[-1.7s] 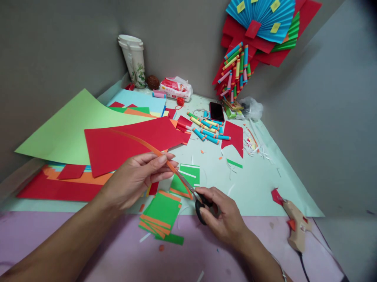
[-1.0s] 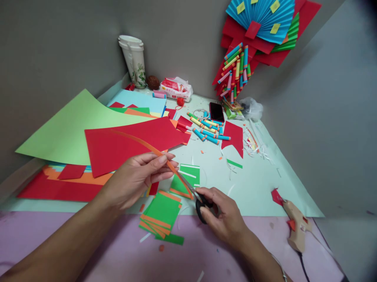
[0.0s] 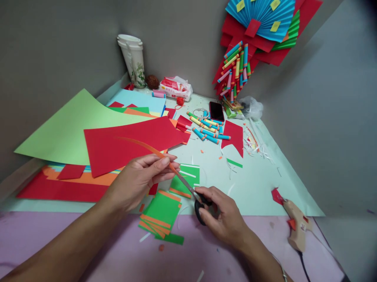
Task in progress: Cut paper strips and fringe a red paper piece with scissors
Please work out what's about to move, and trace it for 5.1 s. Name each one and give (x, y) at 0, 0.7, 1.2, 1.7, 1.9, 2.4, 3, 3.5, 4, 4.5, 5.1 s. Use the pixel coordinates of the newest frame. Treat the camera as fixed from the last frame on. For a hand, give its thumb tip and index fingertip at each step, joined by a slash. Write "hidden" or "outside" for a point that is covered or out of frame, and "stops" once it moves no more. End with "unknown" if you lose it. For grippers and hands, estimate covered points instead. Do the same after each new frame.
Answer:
orange paper strip: (160, 154) (163, 156) (163, 156) (162, 156) (164, 157) (167, 159) (167, 160) (169, 159) stops
left hand: (171, 158)/(175, 161) (174, 160)/(178, 162) (173, 159)/(177, 161) (173, 159)/(178, 162) (175, 160)/(179, 161) (177, 163)/(181, 165) (177, 163)/(181, 166) (173, 159)/(180, 162) stops

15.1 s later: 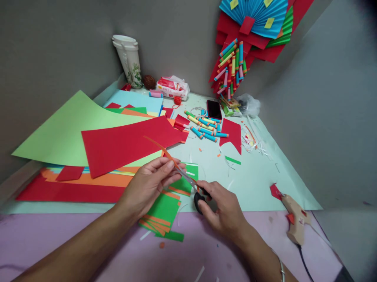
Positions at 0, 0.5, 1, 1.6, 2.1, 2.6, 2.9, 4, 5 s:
orange paper strip: (171, 158) (171, 158) (171, 159) (158, 152) (169, 157) (164, 157) (154, 149) (175, 168) (165, 158)
black-handled scissors: (196, 186) (196, 185) (195, 185) (203, 185) (203, 186) (195, 192) (192, 194) (203, 181) (204, 195)
left hand: (176, 161)/(178, 164) (176, 160)/(178, 164) (176, 162)/(178, 165) (160, 157)/(162, 154) (166, 159)/(169, 154) (161, 158)/(162, 152) (159, 155)/(159, 153) (190, 181)/(194, 185) (176, 170)/(175, 169)
right hand: (202, 202)/(196, 184) (202, 201)/(196, 184) (202, 201)/(194, 185) (207, 200)/(201, 180) (206, 202)/(200, 183) (202, 211)/(192, 188) (200, 212)/(190, 191) (202, 193)/(199, 178) (209, 210)/(198, 192)

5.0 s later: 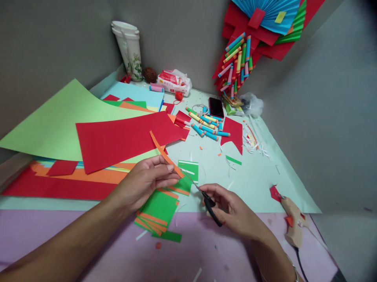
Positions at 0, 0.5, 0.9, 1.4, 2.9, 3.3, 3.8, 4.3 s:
right hand: (208, 211)/(197, 192) (206, 212)/(195, 192) (204, 211)/(194, 192) (203, 208)/(194, 192) stops

